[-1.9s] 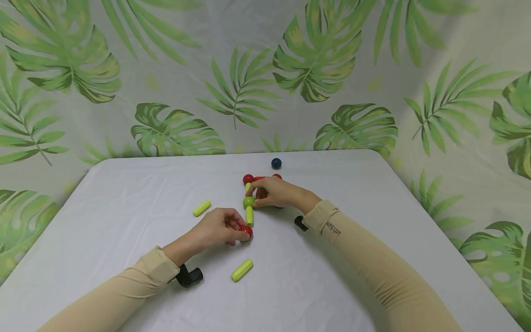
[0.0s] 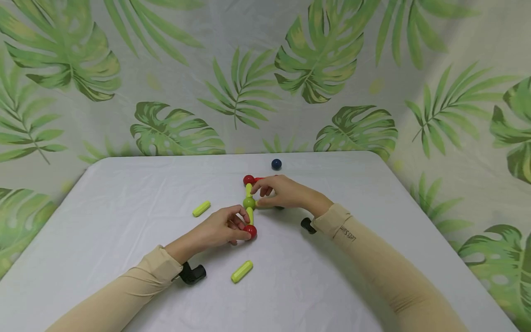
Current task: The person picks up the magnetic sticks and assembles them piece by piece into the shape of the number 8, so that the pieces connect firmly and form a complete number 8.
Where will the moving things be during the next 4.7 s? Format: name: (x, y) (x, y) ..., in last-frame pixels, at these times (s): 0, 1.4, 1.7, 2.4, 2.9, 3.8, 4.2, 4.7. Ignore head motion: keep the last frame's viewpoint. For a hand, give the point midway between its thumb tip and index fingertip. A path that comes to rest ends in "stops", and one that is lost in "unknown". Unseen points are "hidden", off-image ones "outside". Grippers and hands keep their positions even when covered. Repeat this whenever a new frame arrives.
yellow-green magnetic stick: (242, 271) (242, 271) (242, 271) (248, 269) (266, 253) (270, 233) stops
right hand: (259, 200) (254, 265) (253, 269) (261, 269) (277, 254) (280, 236) (278, 234) (276, 233)

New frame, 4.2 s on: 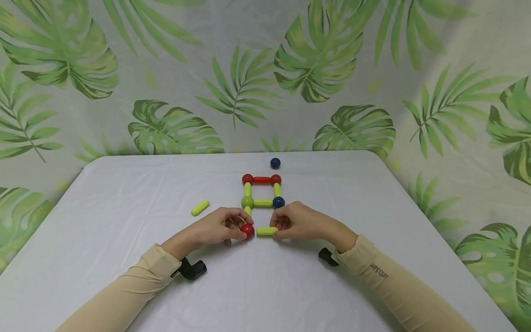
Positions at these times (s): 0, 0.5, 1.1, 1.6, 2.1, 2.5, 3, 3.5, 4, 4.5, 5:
dark blue magnetic ball: (275, 163) (275, 163) (275, 163) (275, 163) (275, 163) (275, 163) (274, 163) (279, 166) (284, 170) (292, 183) (292, 209)
right hand: (278, 233) (275, 232) (276, 232) (281, 206) (288, 176) (283, 165) (278, 165) (280, 169) (285, 172) (294, 185) (294, 209)

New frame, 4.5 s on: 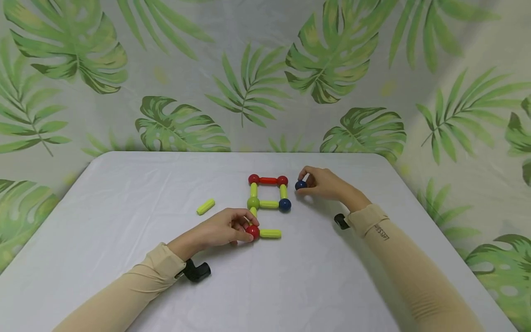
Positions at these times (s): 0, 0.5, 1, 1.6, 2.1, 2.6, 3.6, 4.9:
dark blue magnetic ball: (300, 185) (300, 212) (291, 229) (289, 232) stops
left hand: (259, 232) (259, 232) (260, 232) (259, 232) (259, 232) (259, 232) (260, 232) (248, 215)
right hand: (301, 187) (301, 212) (292, 230) (290, 233) (290, 235) (292, 233) (292, 208) (290, 201)

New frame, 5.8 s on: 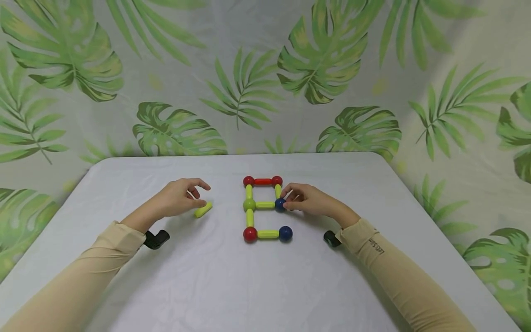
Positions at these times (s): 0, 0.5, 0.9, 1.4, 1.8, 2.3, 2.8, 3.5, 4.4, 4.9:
yellow-green magnetic stick: (203, 209) (204, 210) (204, 210) (206, 211) (223, 207) (251, 206) (272, 210) (287, 212) (285, 216) (283, 217)
left hand: (213, 197) (215, 205) (214, 208) (214, 209) (230, 206) (257, 204) (276, 208) (289, 211) (288, 215) (285, 217)

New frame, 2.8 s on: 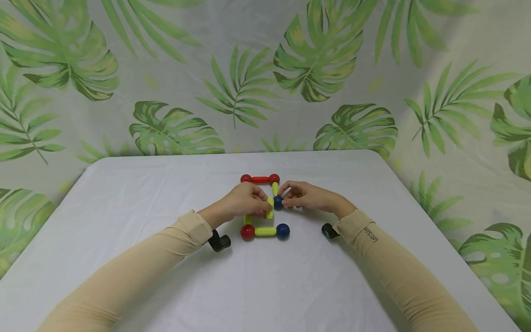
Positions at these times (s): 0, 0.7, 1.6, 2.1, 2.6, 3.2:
yellow-green magnetic stick: (270, 207) (284, 210) (282, 214) stops
left hand: (274, 206) (286, 209) (285, 213) (283, 215) (281, 215) (268, 202)

